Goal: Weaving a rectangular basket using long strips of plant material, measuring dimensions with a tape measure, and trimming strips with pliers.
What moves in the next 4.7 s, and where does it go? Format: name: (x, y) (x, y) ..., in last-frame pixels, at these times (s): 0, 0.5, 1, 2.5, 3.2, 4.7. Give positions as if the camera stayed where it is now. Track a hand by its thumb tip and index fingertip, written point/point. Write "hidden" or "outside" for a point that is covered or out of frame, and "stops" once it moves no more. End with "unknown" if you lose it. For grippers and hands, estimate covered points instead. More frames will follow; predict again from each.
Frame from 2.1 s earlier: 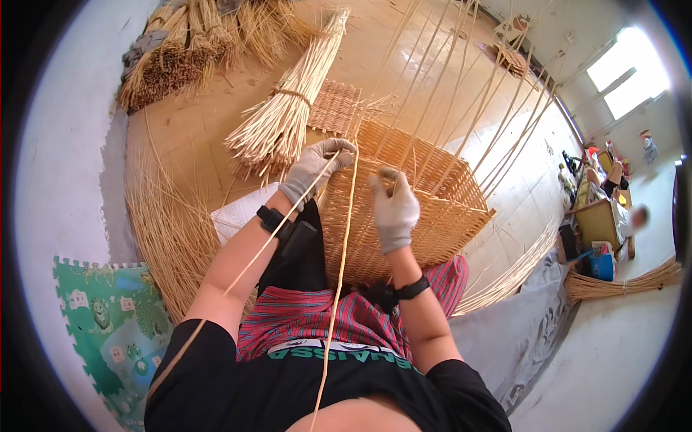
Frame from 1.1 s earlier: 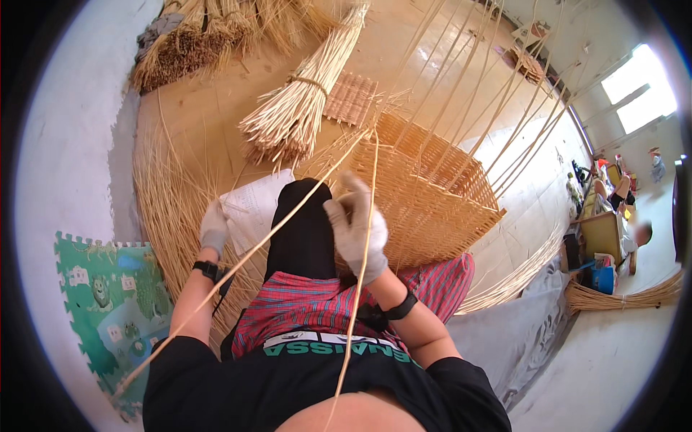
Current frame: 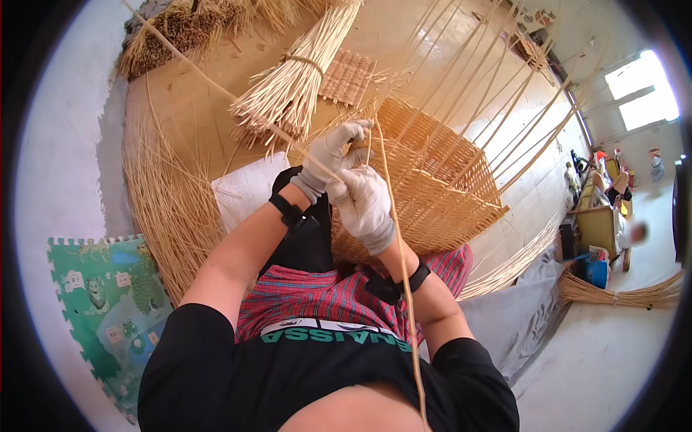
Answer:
rectangular woven basket: (422, 189) (417, 188) (419, 184) (419, 190) (419, 184) (404, 178)
long thin reed strip: (238, 102) (316, 136) hidden hidden hidden hidden
long thin reed strip: (404, 270) (404, 270) (404, 270) (448, 272) (389, 278) hidden
left hand: (359, 149)/(360, 137) (358, 146)/(370, 138) (343, 105)/(337, 92) (374, 163)/(400, 140) (369, 148)/(372, 124) (374, 99)/(393, 88)
right hand: (327, 181)/(337, 191) (332, 166)/(332, 178) (316, 76)/(306, 94) (425, 190)/(441, 169) (346, 185)/(345, 166) (395, 117)/(412, 105)

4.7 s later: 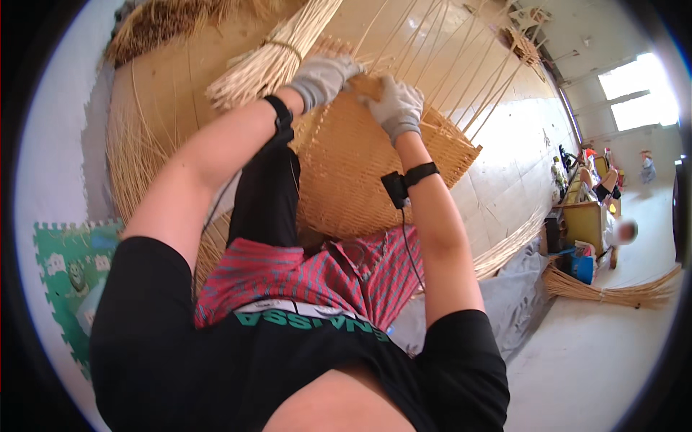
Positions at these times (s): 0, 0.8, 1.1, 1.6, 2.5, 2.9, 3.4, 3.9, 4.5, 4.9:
rectangular woven basket: (373, 157) (381, 161) (374, 163) (352, 154) (372, 148) stops
blue tape measure: hidden (389, 328) (389, 328) (389, 328) (381, 325) (432, 307) (406, 231) (340, 224) (360, 143) (314, 219)
short reed scraps: hidden hidden hidden (282, 164) (268, 179) (258, 188) (156, 164) hidden hidden hidden
left hand: (342, 76)/(362, 66) (353, 84)/(373, 74) (372, 86)/(378, 71) (362, 77)/(372, 55) (312, 232)/(309, 229) (298, 210)/(299, 206) (171, 181)/(159, 168) (353, 204)/(344, 199) (308, 188)/(299, 165) (309, 176)/(298, 155)
right hand: (363, 94)/(382, 82) (372, 225)/(365, 200) (354, 316)/(347, 301) (417, 281)/(421, 274) (382, 328)/(385, 324) (427, 300)/(434, 303) (417, 231)/(419, 220) (341, 227)/(351, 217) (362, 127)/(356, 142) (318, 199)/(317, 210)

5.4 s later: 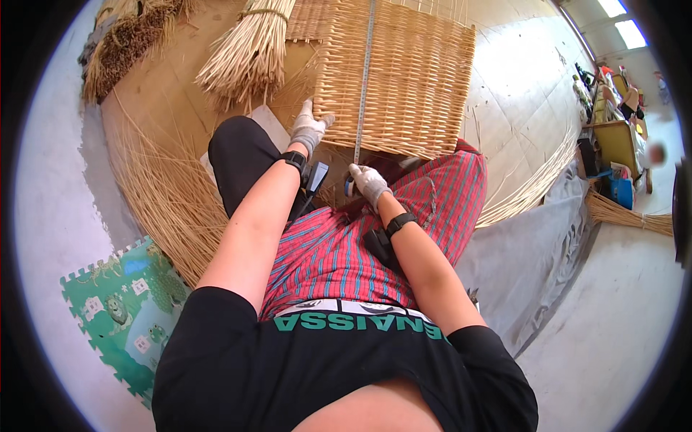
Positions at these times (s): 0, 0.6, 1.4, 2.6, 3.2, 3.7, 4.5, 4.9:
rectangular woven basket: (395, 78) (397, 79) (390, 108) (364, 107) (351, 115) (417, 114) (406, 114) (411, 110)
blue tape measure: (350, 186) (351, 191) (465, 150) (462, 166) (441, 142) (490, 195) (451, 294) (451, 294)
long pale reed strip: hidden hidden hidden hidden hidden hidden (445, 241) (506, 230)
left hand: (331, 116)/(312, 98) (332, 127)/(312, 106) (313, 167)/(288, 147) (477, 79)/(464, 55) (451, 115)/(423, 83) (392, 13)/(398, 18) (329, 44)/(323, 25) (483, 168)/(490, 113)
right hand: (348, 166)/(350, 174) (347, 174)/(349, 178) (478, 133)/(462, 133) (470, 138)/(451, 143) (448, 112)/(433, 119) (493, 169)/(479, 163) (438, 244)/(442, 245) (504, 220)/(508, 217)

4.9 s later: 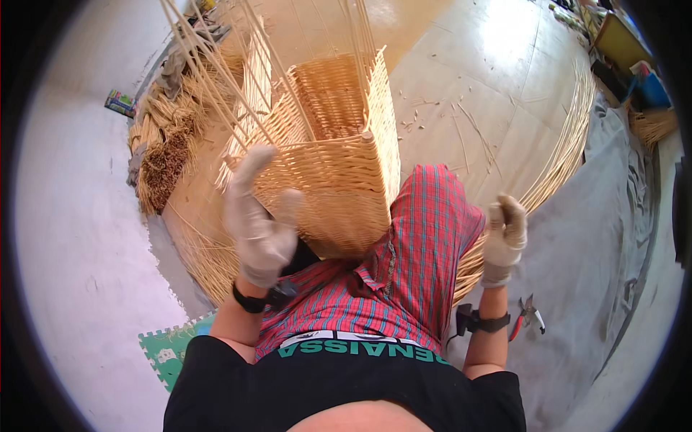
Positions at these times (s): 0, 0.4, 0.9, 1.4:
long pale reed strip: (502, 221) (324, 353) (330, 326) (349, 338)
left hand: (300, 191)/(262, 152) (419, 279)/(433, 264) (387, 231)/(417, 205) (404, 246)/(428, 217)
right hand: (495, 211)/(497, 205) (387, 161)/(392, 155) (393, 134)/(377, 118) (379, 144)/(356, 144)

